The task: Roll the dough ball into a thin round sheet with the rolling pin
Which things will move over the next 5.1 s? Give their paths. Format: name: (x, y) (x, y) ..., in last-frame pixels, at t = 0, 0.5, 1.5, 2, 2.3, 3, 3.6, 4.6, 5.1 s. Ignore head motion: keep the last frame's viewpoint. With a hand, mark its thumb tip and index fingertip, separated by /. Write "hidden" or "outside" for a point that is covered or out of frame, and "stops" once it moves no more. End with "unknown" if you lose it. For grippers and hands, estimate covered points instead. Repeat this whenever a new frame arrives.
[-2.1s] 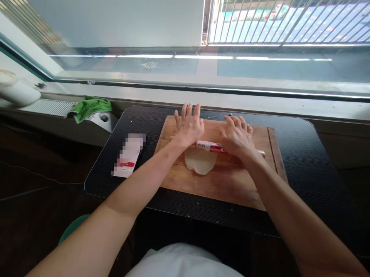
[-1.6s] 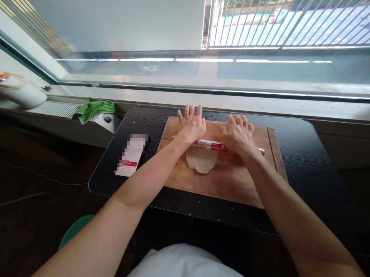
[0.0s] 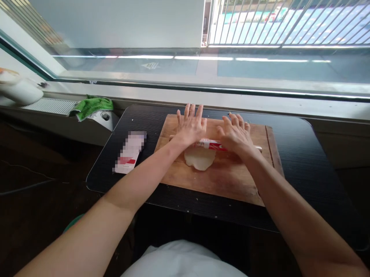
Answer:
wooden rolling pin with red label: (215, 145) (220, 144) (244, 147) (245, 147) (233, 159) (248, 160) hidden hidden hidden
left hand: (204, 124)/(203, 110) (203, 113)/(202, 102) unknown
right hand: (219, 131)/(222, 122) (220, 125)/(224, 116) (249, 155)/(251, 151) (250, 155)/(250, 152) (249, 167)/(245, 158) (198, 132)/(204, 124) (196, 128)/(202, 123) (197, 127)/(199, 120) (196, 128)/(198, 127)

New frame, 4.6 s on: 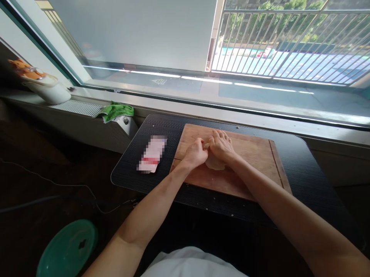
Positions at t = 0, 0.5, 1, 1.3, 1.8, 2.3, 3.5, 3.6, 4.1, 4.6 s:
wooden rolling pin with red label: hidden hidden hidden (244, 185) (252, 173) (257, 138) (244, 151) (243, 144) (241, 143) (242, 148)
flattened pale dough: (214, 159) (216, 162) (218, 167) (220, 168) (227, 165) (212, 155) (208, 151) (210, 151) (208, 149) (204, 147)
left hand: (206, 151)/(205, 145) (205, 159)/(210, 157) (212, 168)/(211, 172) (216, 171)/(214, 176) (221, 171)/(218, 173) (209, 162)/(208, 162) (215, 160)/(214, 162) (213, 160)/(212, 163) (213, 158)/(212, 160) (211, 156)/(211, 157)
right hand: (211, 136)/(211, 131) (211, 136)/(210, 136) (208, 135)/(208, 131) (209, 138)/(210, 133) (212, 137)/(216, 135) (220, 144)/(214, 143) (210, 130)/(208, 131) (211, 127)/(209, 128) (211, 124)/(209, 127) (210, 130)/(209, 134)

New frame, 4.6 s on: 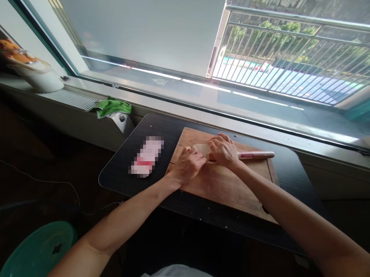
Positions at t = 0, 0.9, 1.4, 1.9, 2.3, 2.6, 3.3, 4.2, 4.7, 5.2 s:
wooden rolling pin with red label: (240, 155) (238, 147) (240, 150) (240, 165) (238, 164) (238, 164) (235, 162) (246, 172) (247, 170) (244, 180)
flattened pale dough: (203, 152) (203, 148) (204, 154) (202, 156) (201, 156) (200, 153) (198, 155) (210, 169) (209, 168) (205, 169)
left hand: (209, 161)/(209, 162) (204, 156)/(203, 159) (210, 165)/(213, 166) (204, 166)/(203, 169) (199, 163)/(199, 167) (201, 160)/(202, 162) (197, 162)/(197, 166) (203, 171)/(202, 174) (200, 173)/(202, 175) (201, 174)/(203, 175)
right hand: (210, 135)/(208, 139) (208, 128)/(208, 125) (218, 139)/(217, 147) (211, 142)/(209, 146) (206, 140)/(204, 141) (206, 139)/(204, 138) (204, 138)/(203, 137) (227, 154)/(227, 161) (213, 146)/(214, 140) (213, 151)/(214, 141)

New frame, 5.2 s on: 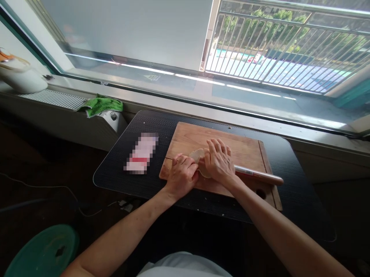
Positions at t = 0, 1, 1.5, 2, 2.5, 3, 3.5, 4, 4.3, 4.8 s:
wooden rolling pin with red label: (239, 169) (238, 165) (238, 165) (239, 162) (235, 158) (234, 163) (236, 154) (234, 160) (235, 154) (235, 161)
left hand: (196, 167)/(199, 168) (195, 167)/(198, 169) (195, 167)/(198, 169) (189, 155)/(194, 156) (195, 164)/(197, 165) stops
right hand: (207, 144)/(208, 134) (208, 142)/(206, 134) (206, 143)/(204, 135) (217, 147)/(218, 154) (211, 142)/(209, 143) (202, 139)/(202, 134) (205, 136)/(207, 129) (203, 137)/(203, 131) (205, 135)/(206, 128) (204, 140)/(202, 132)

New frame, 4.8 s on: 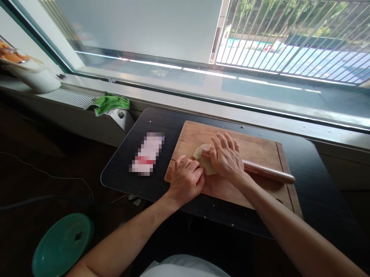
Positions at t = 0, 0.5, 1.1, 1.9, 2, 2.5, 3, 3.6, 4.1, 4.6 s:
wooden rolling pin with red label: (247, 166) (247, 156) (247, 155) (242, 162) (240, 161) (237, 160) (237, 166) (236, 153) (237, 159) (238, 164)
flattened pale dough: (205, 159) (209, 157) (208, 159) (220, 167) stops
left hand: (202, 170)/(204, 172) (202, 170)/(205, 171) (194, 159)/(196, 156) (222, 129)/(222, 124) (231, 145)/(229, 132) (234, 143)/(226, 130) (233, 147)/(228, 133) (230, 131)/(224, 120) (228, 133)/(222, 124) (230, 139)/(222, 128)
right hand: (212, 142)/(210, 132) (212, 136)/(214, 129) (224, 127)/(220, 130) (233, 146)/(230, 153) (244, 146)/(239, 150) (256, 148)/(254, 141) (258, 153)/(256, 144) (254, 140)/(257, 135) (255, 140)/(257, 135) (256, 145)/(256, 140)

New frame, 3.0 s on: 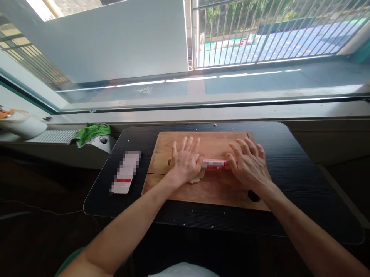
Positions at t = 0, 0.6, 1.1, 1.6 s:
wooden rolling pin with red label: (213, 164) (213, 151) (214, 157) (215, 162)
left hand: (203, 147)/(199, 134) (199, 132)/(194, 123) (198, 134)/(194, 127) (200, 140)/(194, 131)
right hand: (228, 147)/(228, 139) (225, 135)/(229, 129) (226, 135)/(229, 130) (225, 140)/(228, 134)

